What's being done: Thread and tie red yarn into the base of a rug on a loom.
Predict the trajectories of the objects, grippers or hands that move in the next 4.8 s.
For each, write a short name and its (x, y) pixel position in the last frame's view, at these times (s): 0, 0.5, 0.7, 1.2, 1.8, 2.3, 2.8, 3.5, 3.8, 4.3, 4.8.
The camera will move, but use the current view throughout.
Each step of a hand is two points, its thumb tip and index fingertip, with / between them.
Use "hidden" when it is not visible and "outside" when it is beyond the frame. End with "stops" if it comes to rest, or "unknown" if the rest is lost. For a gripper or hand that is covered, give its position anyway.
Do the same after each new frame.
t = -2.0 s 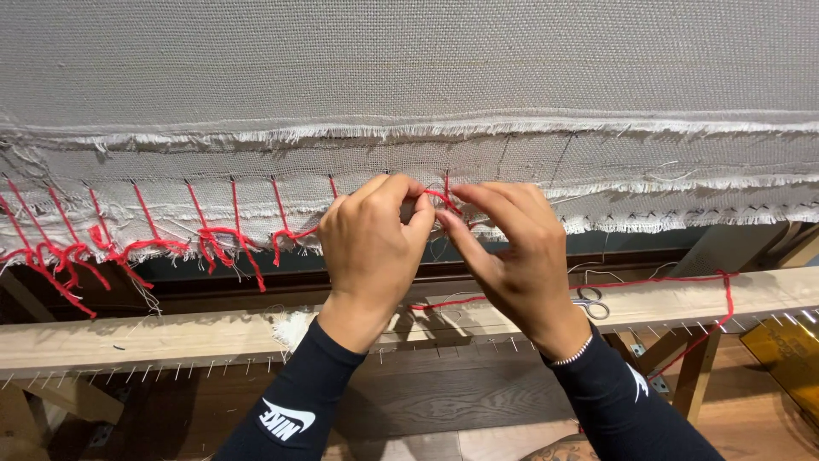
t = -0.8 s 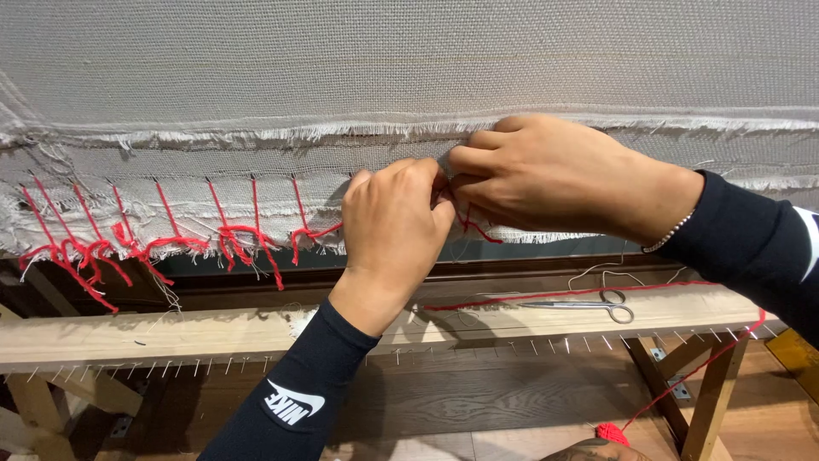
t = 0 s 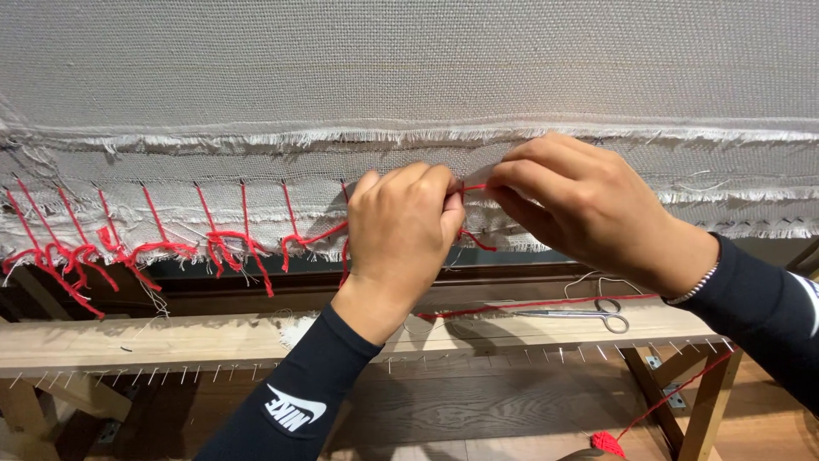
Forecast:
short red yarn strand: (468, 192) (455, 223) (459, 228) (459, 206) (459, 203) (468, 201) (462, 208) (465, 214) (464, 223) (474, 221) (466, 221)
left hand: (459, 192)/(444, 199) (434, 199)/(420, 205) (420, 212)/(419, 207) (438, 201)/(429, 207) (443, 196)/(433, 204) (460, 201)/(443, 203) (464, 203)/(451, 195) (451, 198)/(455, 191) (459, 215)/(460, 200) (470, 227)/(462, 222) (464, 218)/(456, 216)
right hand: (500, 203)/(494, 178) (481, 225)/(465, 210) (470, 220)/(473, 205) (481, 229)/(475, 207) (462, 209)/(469, 192) (477, 209)/(475, 192) (477, 221)/(473, 186) (495, 208)/(487, 184) (511, 215)/(504, 195) (514, 225)/(514, 207) (504, 268)/(506, 252)

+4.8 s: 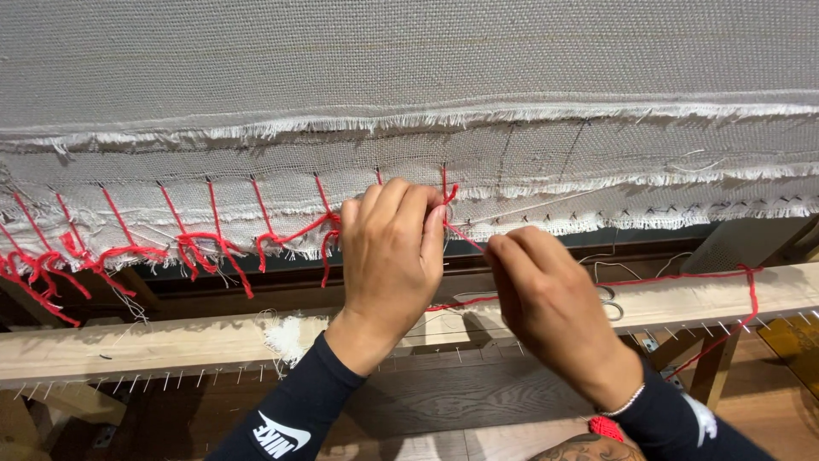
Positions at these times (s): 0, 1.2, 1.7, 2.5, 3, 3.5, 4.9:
short red yarn strand: (447, 211) (458, 230) (474, 223) (447, 219) (445, 218) (448, 222) (450, 225)
left hand: (444, 208)/(436, 207) (455, 235)/(458, 222) (462, 234)/(459, 215) (447, 217)/(451, 199) (439, 211)/(444, 198) (437, 230)/(437, 212) (431, 215)/(442, 189)
right hand: (490, 260)/(492, 243) (482, 270)/(486, 253) (510, 241)/(512, 214) (502, 272)/(480, 235) (503, 273)/(474, 240) (498, 288)/(473, 247) (500, 289)/(472, 247)

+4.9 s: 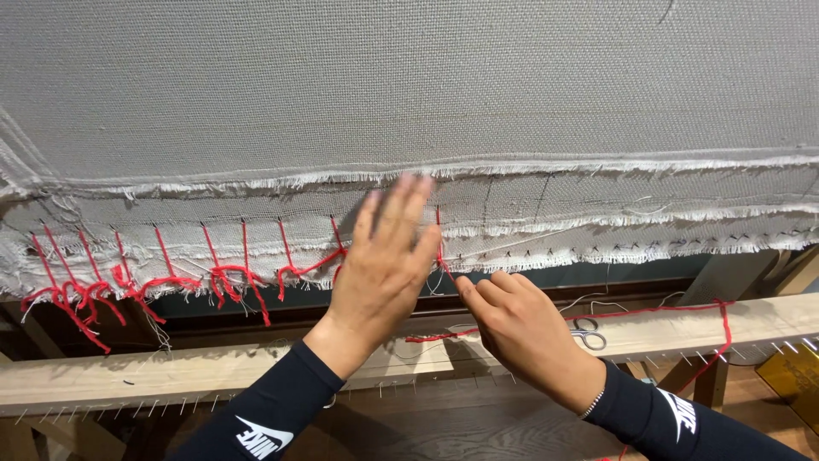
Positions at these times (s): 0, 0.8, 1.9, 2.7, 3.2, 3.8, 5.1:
short red yarn strand: (442, 256) (442, 255) (436, 259) (435, 259) (435, 265) (428, 264) (424, 260)
left hand: (422, 246)/(431, 225) (420, 159)/(427, 59) (417, 268)/(424, 258) (417, 262)/(420, 255) (406, 263)/(411, 254) (400, 257)/(387, 253) (396, 282)/(395, 269)
right hand: (487, 315)/(460, 276) (486, 314)/(460, 277) (492, 314)/(467, 275) (483, 314)/(459, 280) (427, 317)/(420, 297) (412, 317)/(407, 284) (429, 277)/(436, 253)

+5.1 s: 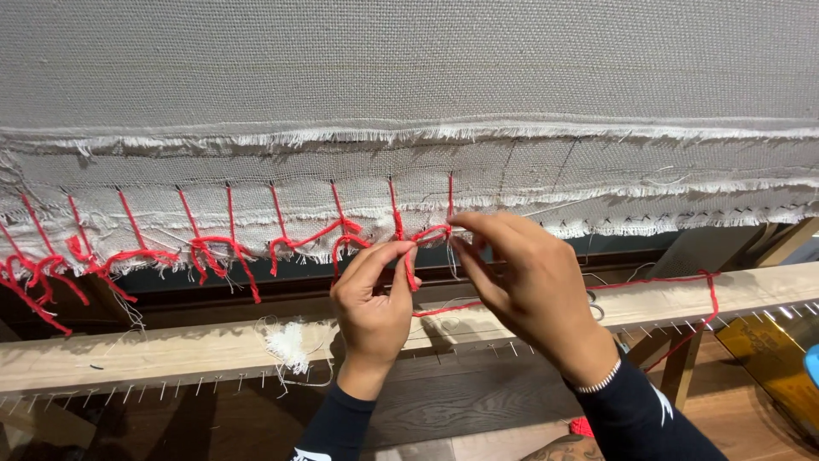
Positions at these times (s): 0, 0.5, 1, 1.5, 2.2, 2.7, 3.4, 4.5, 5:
short red yarn strand: (444, 228) (447, 226) (457, 222) (454, 213) (460, 225) (452, 228) (458, 219) (449, 202) (452, 196)
left hand: (411, 252)/(410, 239) (412, 245)/(409, 232) (439, 215)/(438, 200) (452, 202)/(455, 201) (458, 258)/(463, 248) (473, 282)/(475, 268) (453, 231)/(446, 214) (448, 214)/(436, 197) (450, 211)/(443, 188)
right hand: (454, 246)/(459, 221) (462, 224)/(470, 208) (473, 226)/(468, 205) (479, 212)/(475, 194) (474, 217)/(467, 207) (467, 251)/(456, 262) (479, 212)/(486, 201) (455, 202)/(468, 192) (456, 206)/(464, 193)

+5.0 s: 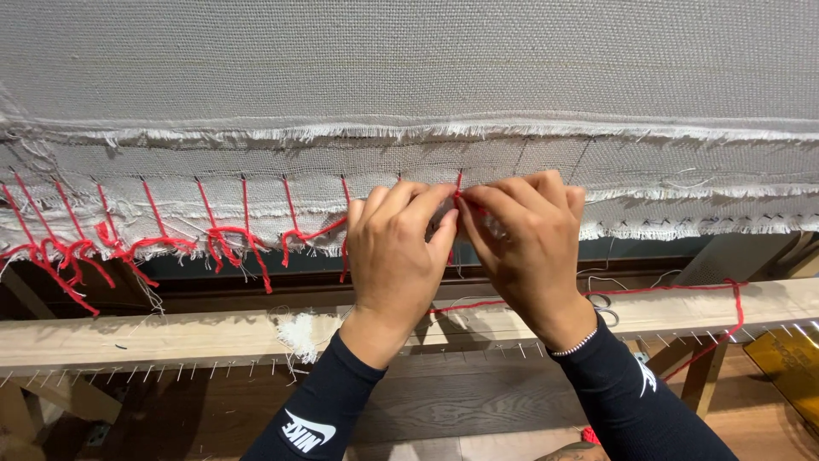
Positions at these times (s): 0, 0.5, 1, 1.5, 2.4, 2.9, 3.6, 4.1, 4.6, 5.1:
short red yarn strand: (458, 196) (463, 198) (463, 199) (464, 207) (455, 229) (456, 229) (478, 228) (470, 220) (459, 228) (487, 237)
left hand: (456, 211)/(450, 187) (473, 212)/(451, 204) (469, 213)/(455, 218) (462, 211)/(451, 203) (445, 261)/(431, 254) (445, 242)/(447, 213) (435, 238)/(430, 229) (453, 234)/(448, 234) (454, 243)/(452, 238) (442, 254)/(446, 229)
right hand: (462, 206)/(470, 193) (483, 206)/(493, 195) (474, 203)/(471, 188) (475, 207)/(457, 206) (467, 259)/(468, 249) (453, 259)/(455, 244) (520, 278)/(508, 279) (499, 282)/(486, 281) (466, 213)/(469, 190) (507, 248)/(484, 250)

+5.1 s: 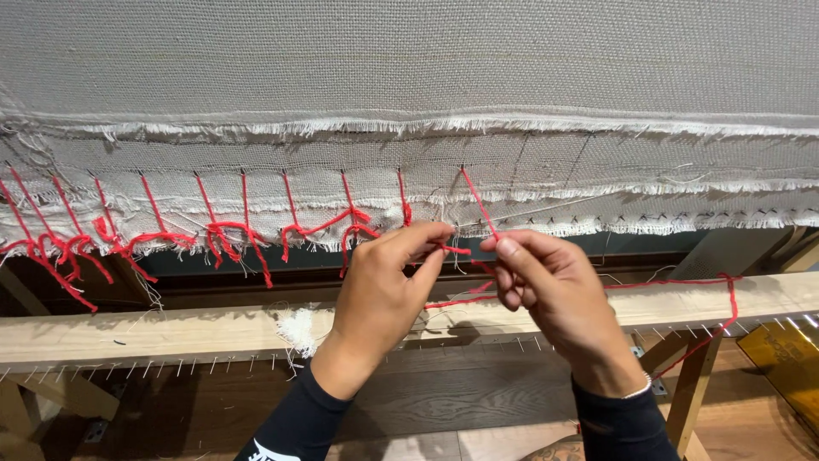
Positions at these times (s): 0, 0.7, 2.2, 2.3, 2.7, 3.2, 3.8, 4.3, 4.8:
short red yarn strand: (486, 233) (492, 241) (466, 217) (466, 220) (471, 221) (472, 223) (475, 225) (470, 225) (503, 212)
left hand: (441, 251)/(446, 225) (479, 259)/(488, 241) (438, 194)/(433, 195) (436, 209)/(427, 210) (428, 227)/(427, 228) (432, 270)/(425, 278) (466, 265)/(466, 250) (485, 249)/(485, 240) (494, 214)/(493, 217)
right hand: (506, 243)/(484, 246) (504, 246)/(489, 241) (469, 238)/(463, 240) (469, 234)/(466, 239) (465, 233)/(467, 241) (465, 233)/(468, 237) (466, 234)/(469, 242) (490, 245)/(478, 253) (468, 243)/(466, 240)

